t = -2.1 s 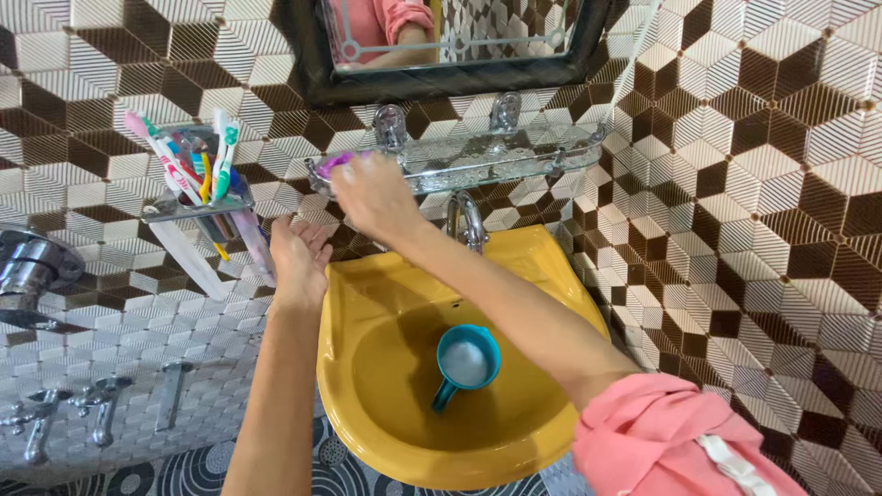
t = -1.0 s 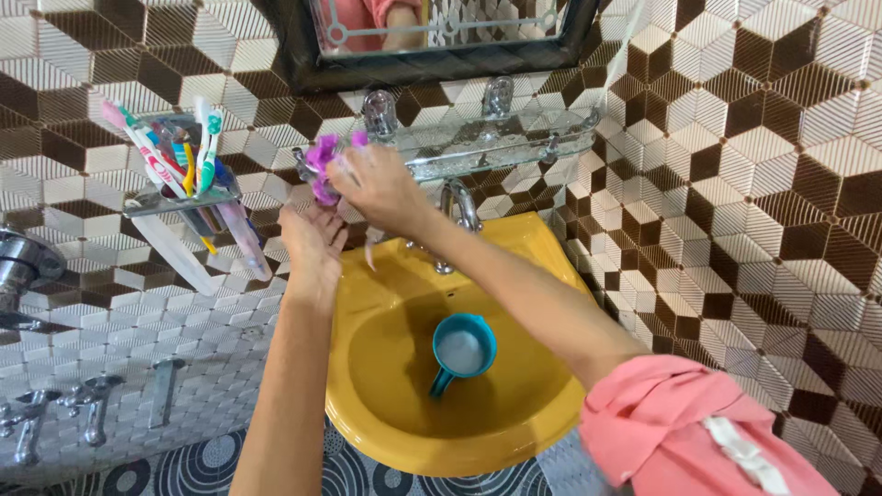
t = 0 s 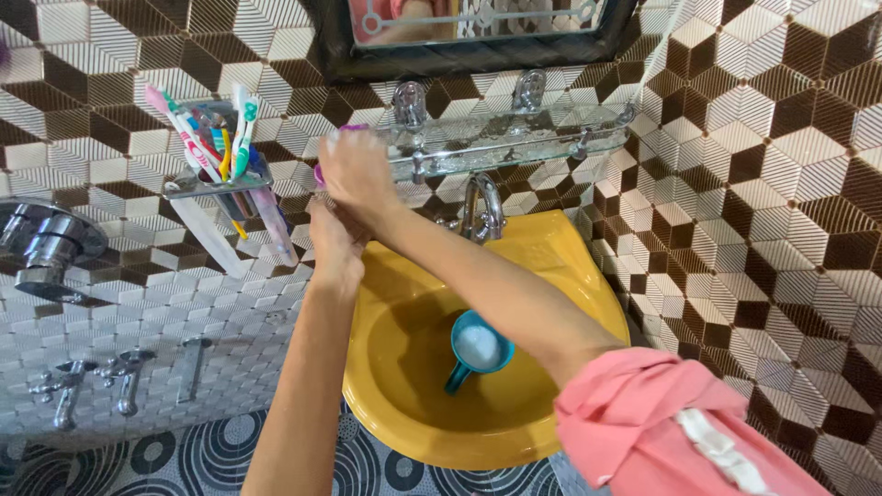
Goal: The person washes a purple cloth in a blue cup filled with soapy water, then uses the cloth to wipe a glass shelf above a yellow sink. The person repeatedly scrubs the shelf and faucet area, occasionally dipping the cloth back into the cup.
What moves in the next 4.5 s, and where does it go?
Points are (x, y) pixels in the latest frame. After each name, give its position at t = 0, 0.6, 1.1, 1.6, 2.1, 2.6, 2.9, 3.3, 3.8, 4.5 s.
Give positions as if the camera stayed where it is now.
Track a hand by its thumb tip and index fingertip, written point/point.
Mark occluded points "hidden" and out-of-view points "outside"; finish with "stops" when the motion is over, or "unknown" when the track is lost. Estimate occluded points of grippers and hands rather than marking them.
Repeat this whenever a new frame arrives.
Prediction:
purple cloth: (347, 134) (352, 143) (349, 135) (347, 130) (444, 129) (424, 128) (516, 127) (447, 133) (443, 137) (435, 132)
left hand: (317, 198)/(351, 199) (327, 208)/(358, 205) (323, 181)/(342, 192) (333, 165)/(325, 162) (353, 164)/(336, 160) (400, 158)/(393, 137) (426, 170)/(419, 162) (425, 183)/(416, 158) (419, 198)/(417, 156) (413, 183)/(400, 123)
right hand: (330, 162)/(335, 154) (345, 176)/(343, 156) (365, 96)/(382, 96) (363, 150)/(360, 151) (449, 135)/(462, 142) (424, 156)/(423, 140) (508, 133)/(518, 141) (447, 163)/(452, 158) (435, 176)/(437, 151) (432, 177)/(427, 148)

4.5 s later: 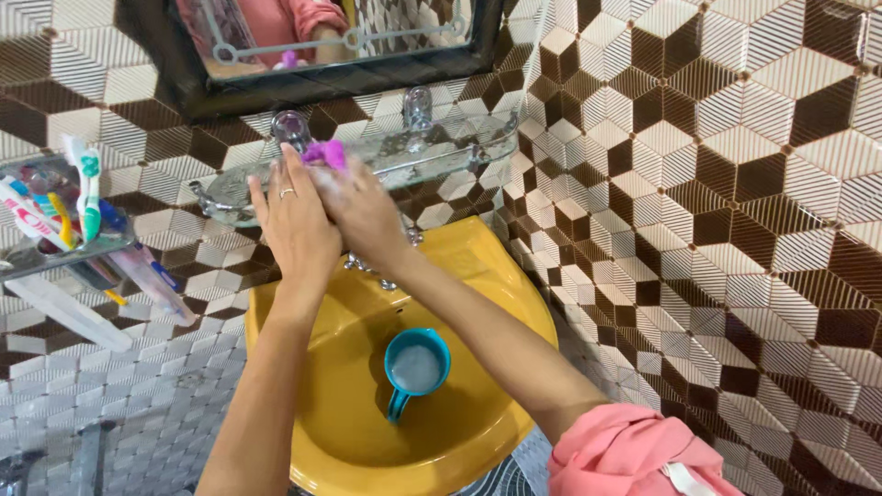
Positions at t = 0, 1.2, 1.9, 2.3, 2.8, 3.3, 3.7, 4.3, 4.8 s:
purple cloth: (325, 154) (470, 133) (467, 107) (391, 142) (410, 102) (401, 129) (325, 155) (395, 152) (271, 145)
left hand: (316, 208)/(286, 150) (409, 187)/(394, 160) (406, 188)/(391, 155) (410, 190)/(389, 151) (410, 134)/(388, 116) (372, 151)/(385, 133) (250, 156)/(245, 159) (266, 184)/(250, 173) (259, 177)/(251, 199)
right hand: (331, 201)/(319, 173) (480, 146)/(470, 145) (477, 96)/(462, 78) (426, 144)/(425, 131) (433, 97)/(410, 78) (407, 141)/(392, 114) (320, 163)/(339, 169) (338, 139)/(341, 142) (286, 141)/(285, 140)

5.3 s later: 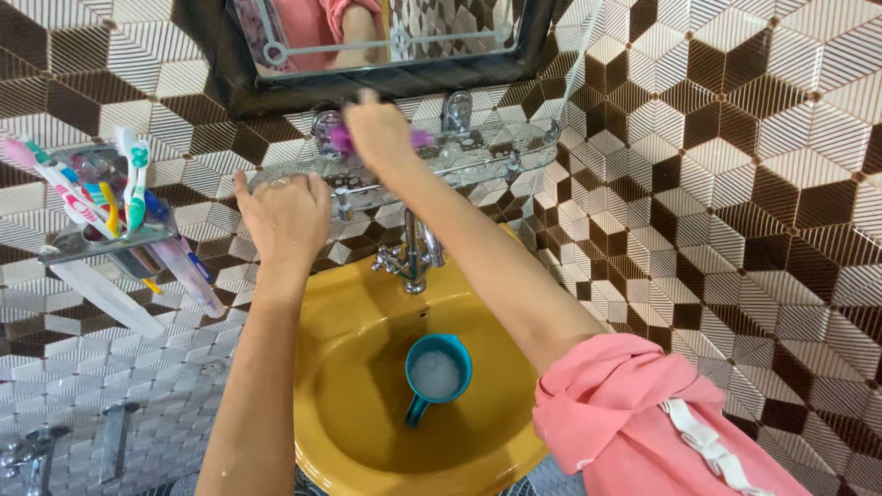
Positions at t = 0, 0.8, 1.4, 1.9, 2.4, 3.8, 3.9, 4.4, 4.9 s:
purple cloth: (347, 139) (450, 145) (315, 114) (485, 151) (430, 124) (459, 124) (437, 121) (476, 126) (472, 126)
left hand: (313, 173)/(306, 194) (315, 173)/(306, 192) (311, 172)/(301, 194) (311, 168)/(299, 190) (416, 175)/(390, 185) stops
right hand: (356, 120)/(358, 117) (390, 127)/(394, 132) (327, 137)/(320, 130) (445, 136)/(449, 128) (425, 98)/(447, 100) (467, 116)/(477, 108) (424, 133)/(446, 129) (481, 136)/(478, 135) (480, 136)/(480, 132)

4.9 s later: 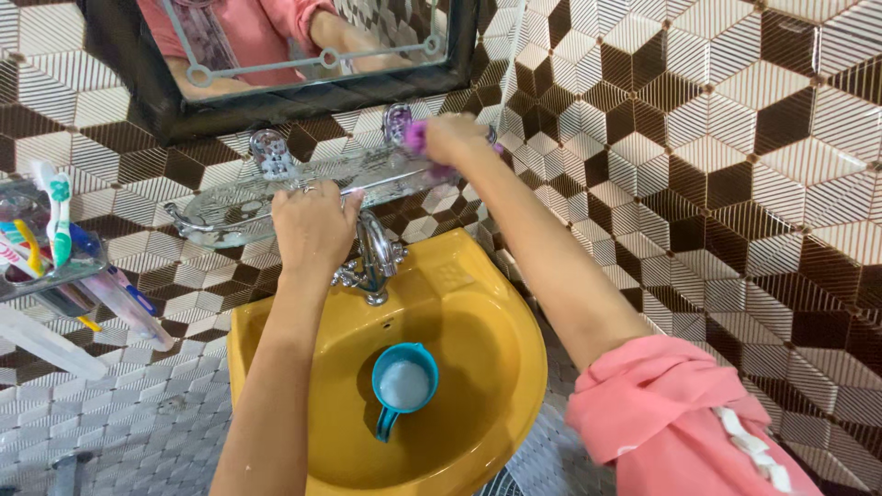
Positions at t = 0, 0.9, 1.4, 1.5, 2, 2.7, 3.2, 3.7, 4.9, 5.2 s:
purple cloth: (420, 139) (413, 165) (278, 160) (282, 193) (353, 189) (358, 194) (399, 178) (318, 206) (274, 210) (399, 174)
left hand: (361, 192)/(334, 205) (218, 220)/(155, 202) (217, 222)/(157, 201) (215, 225)/(159, 203) (215, 223)/(160, 202) stops
right hand: (429, 148)/(429, 145) (403, 152)/(410, 150) (278, 163)/(286, 131) (293, 199)/(271, 163) (346, 180)/(368, 183) (360, 176)/(369, 179) (400, 161)/(409, 164) (320, 202)/(336, 193) (276, 203)/(290, 203) (399, 162)/(405, 160)

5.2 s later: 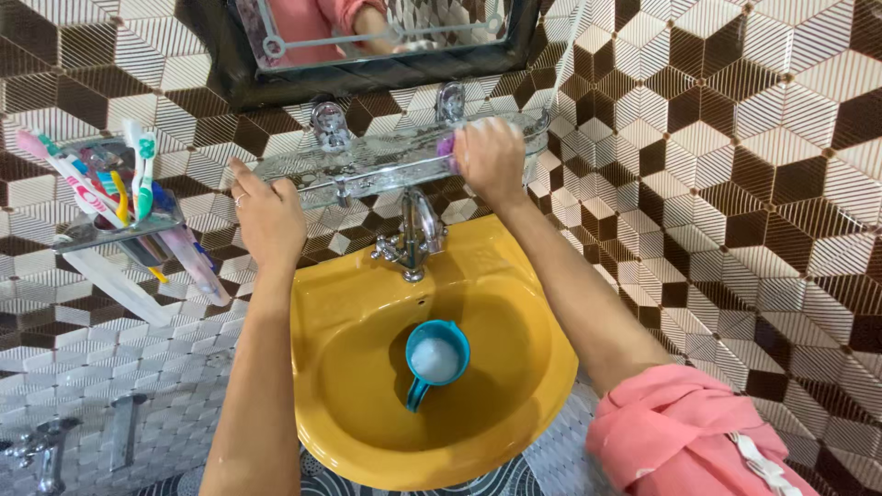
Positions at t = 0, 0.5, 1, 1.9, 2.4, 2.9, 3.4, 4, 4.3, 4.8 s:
purple cloth: (448, 149) (391, 168) (372, 123) (285, 123) (267, 176) (265, 168) (284, 152) (270, 150) (278, 160) (252, 167)
left hand: (276, 183)/(227, 159) (281, 184)/(236, 161) (250, 203)/(273, 200) (286, 133)/(288, 117) (226, 186)/(232, 184) (239, 209)/(241, 209) (248, 213)/(250, 212) (248, 216)/(254, 217) (255, 213)/(261, 215) (234, 210)/(252, 217)
right hand: (449, 137)/(455, 136) (396, 146)/(408, 154) (388, 15)/(370, 70) (275, 115)/(281, 94) (282, 188)/(266, 172) (259, 159)/(281, 160) (260, 134)/(287, 139) (260, 140)/(276, 142) (273, 178)/(270, 158) (247, 177)/(242, 141)

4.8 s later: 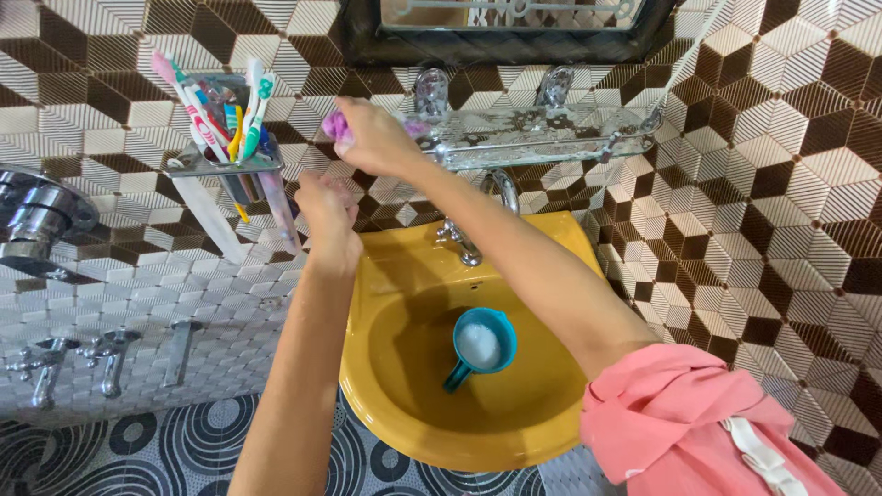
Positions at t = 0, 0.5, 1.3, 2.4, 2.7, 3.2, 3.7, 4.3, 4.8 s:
purple cloth: (339, 130) (422, 136) (339, 129) (371, 179) (345, 150) (374, 150) (442, 78) (439, 79) (439, 116)
left hand: (313, 170)/(329, 179) (314, 179)/(328, 189) (322, 180)/(336, 187) (334, 177)/(361, 176) (339, 179)/(358, 182) (338, 186)/(350, 188) (394, 163)/(390, 172) (441, 85)/(437, 85) (436, 107)/(437, 118)
right hand: (332, 139)/(334, 102) (332, 105)/(359, 124) (337, 119)/(349, 129) (340, 125)/(351, 135) (347, 151)/(357, 142) (386, 73)/(390, 91) outside/(481, 13) (469, 38)/(458, 34) (438, 161)/(447, 90)

